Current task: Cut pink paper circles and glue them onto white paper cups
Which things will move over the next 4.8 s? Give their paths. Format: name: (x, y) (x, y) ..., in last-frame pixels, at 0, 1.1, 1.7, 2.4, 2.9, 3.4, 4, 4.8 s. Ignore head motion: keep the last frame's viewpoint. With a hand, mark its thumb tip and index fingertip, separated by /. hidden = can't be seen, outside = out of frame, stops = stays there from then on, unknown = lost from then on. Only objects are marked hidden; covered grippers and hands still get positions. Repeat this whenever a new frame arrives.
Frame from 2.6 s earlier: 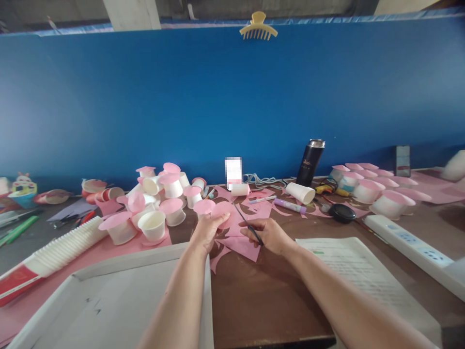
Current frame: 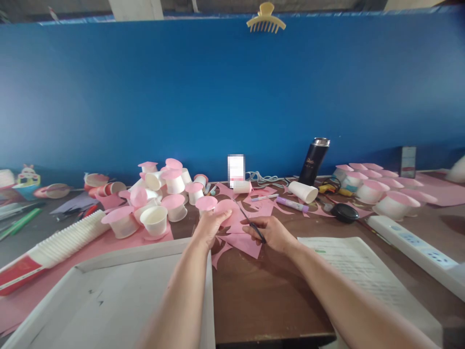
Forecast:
pink paper circle: (227, 212) (224, 209) (224, 206) (220, 200) (223, 202) stops
left hand: (233, 210)/(230, 209) (231, 207)/(227, 207) (227, 207)/(223, 207) (219, 204)/(213, 205) (223, 203)/(216, 207) (225, 205)/(218, 207) (222, 204)/(216, 205) (225, 205)/(221, 210)

